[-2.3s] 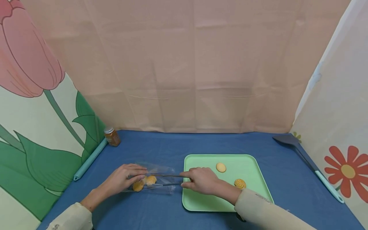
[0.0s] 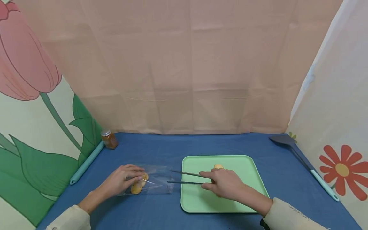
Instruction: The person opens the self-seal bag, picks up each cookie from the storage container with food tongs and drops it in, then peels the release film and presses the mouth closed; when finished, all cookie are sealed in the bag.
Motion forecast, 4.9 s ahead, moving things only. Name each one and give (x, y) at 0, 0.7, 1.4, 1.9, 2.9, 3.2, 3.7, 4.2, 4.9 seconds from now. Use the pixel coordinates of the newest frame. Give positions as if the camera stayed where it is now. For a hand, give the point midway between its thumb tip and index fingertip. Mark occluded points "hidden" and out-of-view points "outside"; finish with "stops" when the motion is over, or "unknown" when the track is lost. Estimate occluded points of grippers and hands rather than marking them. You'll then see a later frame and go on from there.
metal food tongs: (191, 178) (220, 174) (238, 173) (240, 174) (240, 174) (240, 173) (233, 173) (224, 173) (204, 179)
pale plain round cookie: (219, 167) (219, 167) (219, 167) (219, 168) (218, 167) (217, 167) (209, 166) (199, 168) (179, 176)
right hand: (198, 181) (227, 177) (244, 178) (245, 178) (246, 179) (245, 178) (237, 177) (229, 177) (209, 182)

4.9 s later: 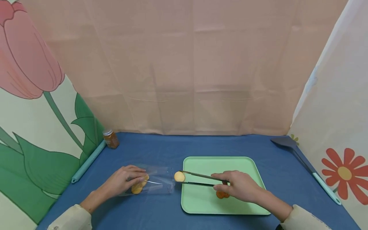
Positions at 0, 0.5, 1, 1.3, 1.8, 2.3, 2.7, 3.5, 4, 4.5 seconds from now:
metal food tongs: (205, 180) (192, 183) (180, 184) (173, 185) (166, 184) (159, 184) (156, 184) (165, 183) (191, 180) (217, 178)
pale plain round cookie: (179, 176) (169, 182) (158, 184) (151, 186) (144, 185) (137, 186) (134, 188) stops
right hand: (210, 183) (198, 185) (185, 187) (178, 187) (170, 185) (163, 186) (159, 186) (172, 185) (198, 183) (225, 183)

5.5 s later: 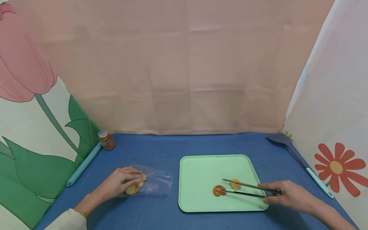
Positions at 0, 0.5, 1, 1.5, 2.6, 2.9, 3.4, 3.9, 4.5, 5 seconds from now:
metal food tongs: (250, 190) (247, 192) (245, 192) (245, 191) (239, 187) (237, 186) (226, 182) (206, 180) (193, 182) (185, 182)
brown pretzel-shaped cookie: (219, 190) (219, 190) (220, 190) (220, 190) (214, 186) (212, 184) (200, 182) (182, 181) (171, 183) (163, 183)
right hand: (257, 194) (255, 196) (253, 195) (253, 195) (247, 191) (245, 188) (233, 184) (214, 182) (200, 183) (193, 183)

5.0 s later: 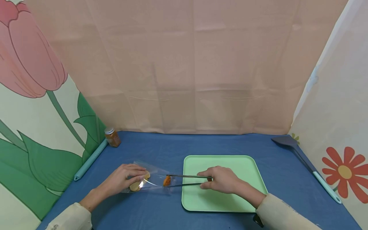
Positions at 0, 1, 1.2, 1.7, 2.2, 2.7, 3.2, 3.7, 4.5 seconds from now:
metal food tongs: (189, 181) (167, 177) (165, 177) (162, 176) (169, 177) (183, 179) (206, 177) (227, 184) (260, 192)
brown pretzel-shaped cookie: (167, 181) (145, 177) stops
right hand: (196, 182) (174, 178) (172, 178) (167, 177) (174, 178) (191, 181) (214, 180) (234, 190) (271, 200)

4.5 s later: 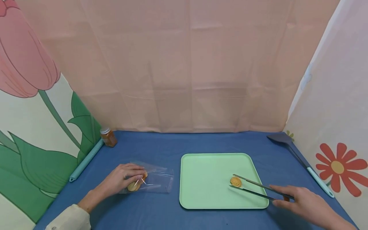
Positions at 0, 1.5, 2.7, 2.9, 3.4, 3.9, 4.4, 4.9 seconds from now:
metal food tongs: (256, 189) (260, 190) (245, 181) (240, 180) (226, 179) (210, 179) (199, 181) (189, 182)
golden swirl cookie: (236, 182) (235, 181) (219, 174) (214, 173) (202, 174) (187, 177) (177, 180) (168, 182)
right hand: (267, 196) (269, 197) (252, 187) (247, 185) (233, 182) (217, 182) (206, 183) (197, 183)

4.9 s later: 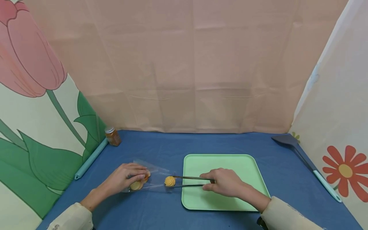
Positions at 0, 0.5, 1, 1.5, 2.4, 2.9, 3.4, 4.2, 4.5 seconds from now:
metal food tongs: (191, 182) (181, 184) (172, 182) (166, 178) (166, 175) (162, 177) (160, 178) (186, 180) (213, 178)
golden swirl cookie: (170, 181) (160, 185) (152, 182) (148, 176) (147, 171) (146, 175) stops
right hand: (199, 184) (189, 186) (180, 184) (174, 180) (172, 177) (166, 179) (165, 180) (194, 183) (221, 183)

